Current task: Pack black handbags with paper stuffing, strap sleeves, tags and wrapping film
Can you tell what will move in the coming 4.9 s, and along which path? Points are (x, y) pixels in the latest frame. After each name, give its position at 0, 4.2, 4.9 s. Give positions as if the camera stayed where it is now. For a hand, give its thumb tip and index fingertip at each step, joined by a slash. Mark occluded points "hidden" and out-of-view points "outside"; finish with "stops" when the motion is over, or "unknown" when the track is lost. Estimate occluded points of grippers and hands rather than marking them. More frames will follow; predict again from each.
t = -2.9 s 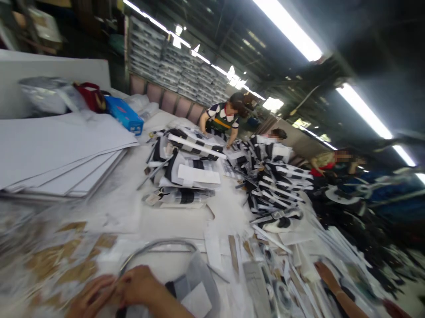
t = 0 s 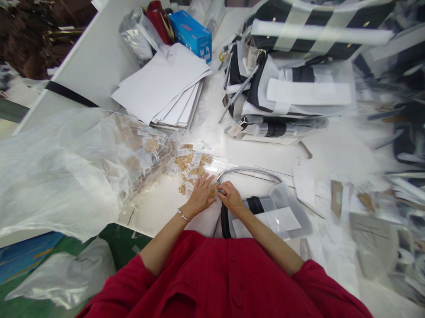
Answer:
black handbag wrapped in film: (264, 216) (259, 226) (256, 226)
brown hang tag with white string: (213, 191) (210, 202) (210, 202)
left hand: (213, 197)/(218, 185) (235, 243)/(234, 228) (241, 253)/(250, 238)

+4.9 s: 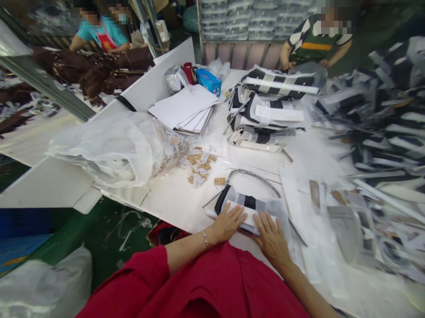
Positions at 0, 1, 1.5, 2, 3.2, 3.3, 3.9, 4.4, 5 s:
black handbag wrapped in film: (251, 212) (249, 214) (249, 214) (250, 214) (242, 205) (240, 204) (229, 211) stops
left hand: (238, 228)/(245, 215) (225, 185)/(229, 178) (223, 183)/(223, 185) (220, 184)/(222, 188) (220, 199)/(216, 195) (218, 197)/(214, 193) (207, 202)/(205, 191) (207, 201)/(205, 191) (203, 213)/(201, 190)
right hand: (255, 233)/(253, 216) (233, 227)/(235, 209) (237, 227)/(235, 209) (239, 225)/(235, 209) (272, 216)/(274, 216) (269, 213)/(271, 214) (270, 210)/(274, 208) (258, 202)/(265, 201) (244, 217)/(252, 200)

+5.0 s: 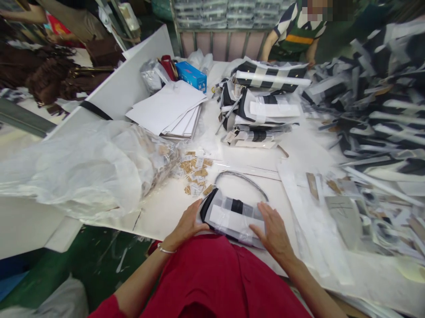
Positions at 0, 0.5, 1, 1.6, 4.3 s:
black handbag wrapped in film: (234, 218) (235, 216) (237, 216) (237, 216) (248, 220)
left hand: (208, 226)/(202, 200) (209, 225)/(206, 201) (201, 216)/(199, 200) (204, 219)/(203, 204) (212, 214)/(210, 206)
right hand: (252, 225)/(259, 205) (252, 236)/(249, 220) (333, 240)/(342, 242) (340, 241)/(336, 243) (325, 182)/(321, 181)

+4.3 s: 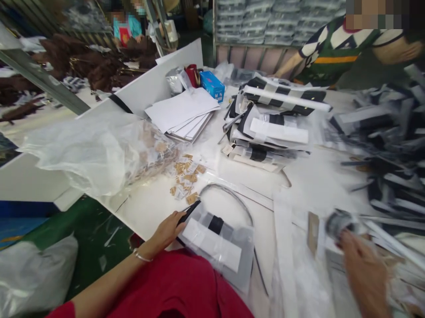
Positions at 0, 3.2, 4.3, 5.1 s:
coiled gray strap: (341, 225) (221, 201) stops
narrow paper strip: hidden (288, 175) (220, 218) (221, 218)
right hand: (322, 232)/(320, 229) (286, 189)/(282, 187) (215, 230)/(215, 229) (223, 210)/(223, 204)

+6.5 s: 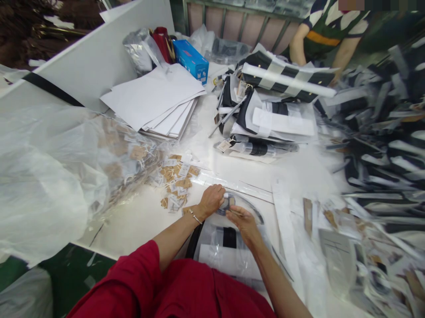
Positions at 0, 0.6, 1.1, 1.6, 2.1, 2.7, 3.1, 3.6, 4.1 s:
narrow paper strip: (233, 205) (236, 206) (230, 197) (227, 195) (227, 203) (231, 196) (228, 200) (229, 205) (230, 205)
left hand: (222, 198)/(224, 196) (223, 198)/(224, 196) (226, 199)/(226, 198) (222, 194)/(224, 190) (230, 190)/(222, 195) (228, 186)/(226, 189) (227, 191)/(228, 195) (226, 208)/(226, 202) (228, 207)/(228, 202)
right hand: (230, 213)/(232, 209) (228, 210)/(228, 211) (231, 203)/(227, 204) (234, 202)/(227, 196) (234, 200)/(227, 195) (231, 197)/(229, 196) (229, 196)/(230, 195) (229, 203)/(231, 204) (233, 202)/(229, 204)

